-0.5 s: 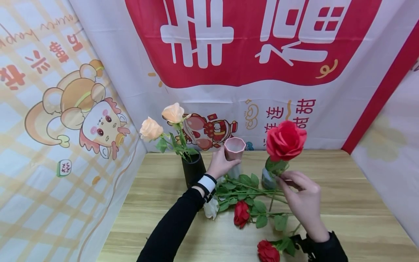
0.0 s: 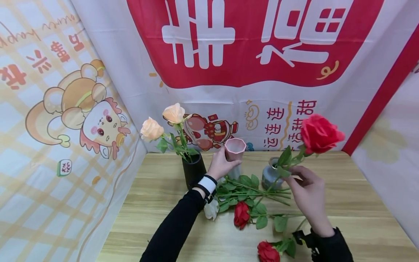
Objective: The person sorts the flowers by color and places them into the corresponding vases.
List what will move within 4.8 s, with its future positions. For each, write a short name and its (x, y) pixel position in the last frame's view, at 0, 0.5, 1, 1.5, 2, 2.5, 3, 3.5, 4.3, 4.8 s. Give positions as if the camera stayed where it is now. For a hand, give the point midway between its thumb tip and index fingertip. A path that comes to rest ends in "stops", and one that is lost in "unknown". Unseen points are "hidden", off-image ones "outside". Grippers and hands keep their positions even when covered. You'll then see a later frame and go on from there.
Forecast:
red rose: (296, 159) (317, 146) (327, 140) (344, 141) (309, 132) (306, 127) (307, 130) (298, 127) (243, 133) (234, 130)
right hand: (281, 172) (289, 155) (298, 145) (310, 137) (283, 133) (278, 130) (278, 132) (270, 132) (234, 145) (234, 140)

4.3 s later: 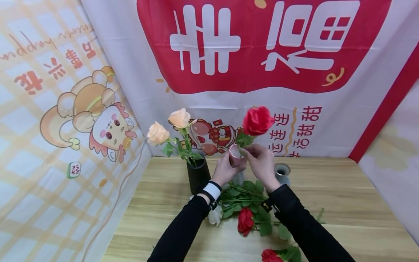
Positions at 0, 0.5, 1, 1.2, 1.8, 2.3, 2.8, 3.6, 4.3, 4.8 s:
red rose: (247, 138) (238, 135) (241, 129) stops
red rose: (291, 253) (291, 253) (291, 253) (291, 253) (291, 253) (291, 253) (291, 253) (293, 252) (286, 247) (281, 242)
right hand: (239, 149) (239, 144) (247, 151) (250, 155) (257, 178) (266, 206) (289, 227) (298, 242) (292, 240) (289, 234)

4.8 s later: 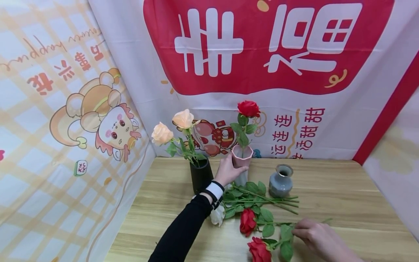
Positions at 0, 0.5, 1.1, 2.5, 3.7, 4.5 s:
red rose: (283, 242) (280, 231) (282, 226) (276, 179) (275, 118) (278, 100)
right hand: (291, 234) (290, 224) (295, 221) (281, 187) (273, 138) (270, 118)

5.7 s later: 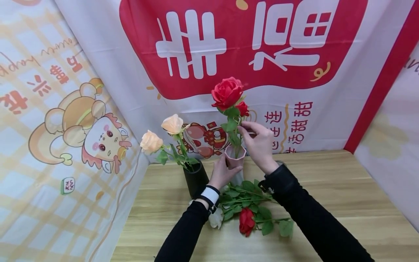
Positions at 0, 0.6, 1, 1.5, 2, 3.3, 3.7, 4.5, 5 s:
red rose: (232, 119) (223, 131) (224, 132) (221, 143) stops
right hand: (235, 126) (228, 142) (227, 144) (226, 147) (229, 147) (238, 150) (248, 177) (271, 215) (271, 220)

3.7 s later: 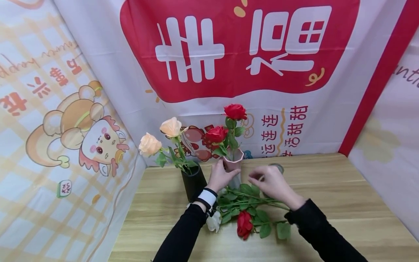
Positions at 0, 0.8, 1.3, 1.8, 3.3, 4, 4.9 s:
red rose: (263, 224) (263, 224) (263, 224) (265, 224) (266, 159) (276, 131) (236, 136)
right hand: (245, 179) (269, 217) (269, 222) (272, 223) (262, 166) (265, 139) (231, 142)

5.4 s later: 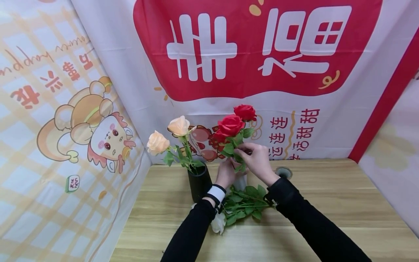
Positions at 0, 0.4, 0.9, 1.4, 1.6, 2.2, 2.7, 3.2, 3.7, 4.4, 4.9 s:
white rose: (232, 215) (232, 215) (232, 215) (232, 215) (232, 215) (238, 215) (242, 219) (246, 223) (247, 222) (256, 220) (275, 213)
white rose: (194, 207) (194, 207) (194, 207) (194, 207) (194, 207) (194, 207) (208, 210) (209, 211) (209, 210) (209, 217) (209, 217)
white rose: (230, 191) (230, 191) (230, 191) (230, 191) (230, 191) (230, 191) (230, 190) (232, 194) (231, 194) (222, 206) (222, 206)
left hand: (239, 160) (240, 159) (240, 159) (239, 160) (241, 173) (265, 178) (273, 175) (280, 184) stops
right hand: (232, 150) (232, 152) (246, 153) (264, 185) (265, 199) (265, 206) (269, 216) (270, 220) (270, 222) (280, 221) (297, 216)

